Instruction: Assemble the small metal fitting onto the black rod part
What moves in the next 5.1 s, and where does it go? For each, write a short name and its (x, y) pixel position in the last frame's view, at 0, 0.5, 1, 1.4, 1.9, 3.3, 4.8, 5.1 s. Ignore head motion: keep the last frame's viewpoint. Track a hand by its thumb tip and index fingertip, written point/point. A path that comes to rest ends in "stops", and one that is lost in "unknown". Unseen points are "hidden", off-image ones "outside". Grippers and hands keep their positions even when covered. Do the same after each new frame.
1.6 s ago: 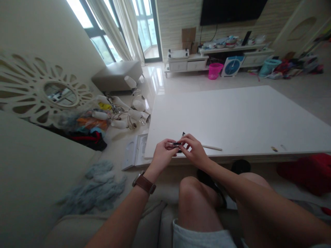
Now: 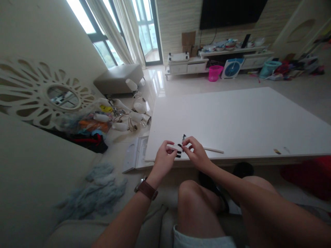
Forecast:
small razor cartridge with green strip: (180, 145) (179, 146) (178, 147) (178, 147) (171, 144) (176, 154) (175, 147) (176, 146)
clear tray of spare razor cartridges: (178, 154) (178, 154) (177, 154) (177, 154) (174, 153) (156, 151) stops
left hand: (178, 151)/(175, 145) (178, 149)/(179, 149) (177, 146)/(177, 150) (177, 147)/(177, 150) (166, 142)/(168, 143) (178, 150)/(174, 153) (183, 149)/(177, 145) (182, 150)/(178, 146)
right hand: (183, 146)/(183, 146) (181, 147)/(182, 147) (176, 156)/(178, 146) stops

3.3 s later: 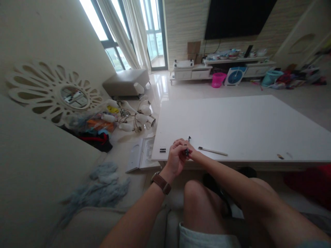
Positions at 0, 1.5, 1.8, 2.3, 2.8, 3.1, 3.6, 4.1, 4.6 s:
black and silver razor handle: (189, 141) (193, 137) (195, 140) (197, 144) (191, 142) (189, 150) (188, 149) (186, 155) (187, 151)
small razor cartridge with green strip: (186, 151) (184, 146) (184, 145) (183, 144) (181, 144) (184, 142) (186, 143) stops
left hand: (188, 147)/(184, 150) (191, 148)/(185, 144) (190, 148)/(186, 145) (189, 149)/(189, 147) (184, 146)/(182, 141) (188, 143)/(188, 142) (189, 143)/(190, 143) (189, 143)/(187, 148) (190, 144)/(192, 151)

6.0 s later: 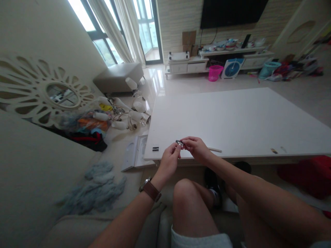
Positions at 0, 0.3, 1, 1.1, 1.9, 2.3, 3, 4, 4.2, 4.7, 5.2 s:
black and silver razor handle: (178, 150) (177, 150) (178, 150) (178, 150) (177, 149) (177, 149) (176, 150) (177, 150) (176, 150) (176, 158) (176, 161)

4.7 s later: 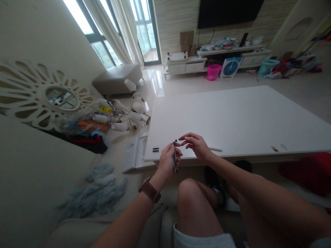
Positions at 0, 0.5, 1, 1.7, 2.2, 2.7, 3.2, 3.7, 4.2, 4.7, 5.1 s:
small razor cartridge with green strip: (175, 141) (179, 144) (179, 143) (180, 146) stops
left hand: (175, 144)/(180, 146) (178, 146)/(180, 152) (179, 148)/(179, 149) (180, 149)/(182, 150) (178, 147)/(181, 152) stops
right hand: (184, 139)/(182, 139) (178, 146)/(178, 144) (178, 146)/(178, 145) (179, 148)/(179, 147) stops

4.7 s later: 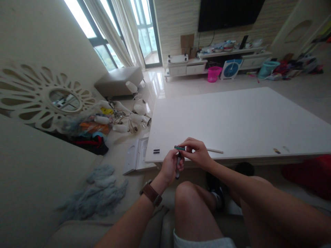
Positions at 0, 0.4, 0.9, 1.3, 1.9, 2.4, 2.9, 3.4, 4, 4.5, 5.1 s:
black and silver razor handle: (178, 164) (179, 164) (182, 163) (181, 163) (180, 163) (180, 164) (180, 164) (179, 161) (177, 156) (177, 155) (177, 158)
small razor cartridge with green strip: (179, 148) (181, 148) (182, 147) (182, 147) (181, 147) (182, 148) (182, 148) (182, 144) (184, 141) (180, 143) (180, 141)
left hand: (179, 150)/(182, 156) (180, 150)/(183, 156) (183, 149)/(185, 154) (182, 149)/(185, 154) (182, 148)/(184, 154) (183, 147)/(185, 156) (183, 150)/(184, 156) (182, 149)/(183, 151) stops
right hand: (180, 151)/(178, 147) (181, 150)/(179, 148) (184, 150)/(180, 148) (183, 150)/(180, 148) (182, 150)/(179, 146) (182, 150)/(179, 147) (181, 151)/(179, 148) (180, 147)/(179, 144) stops

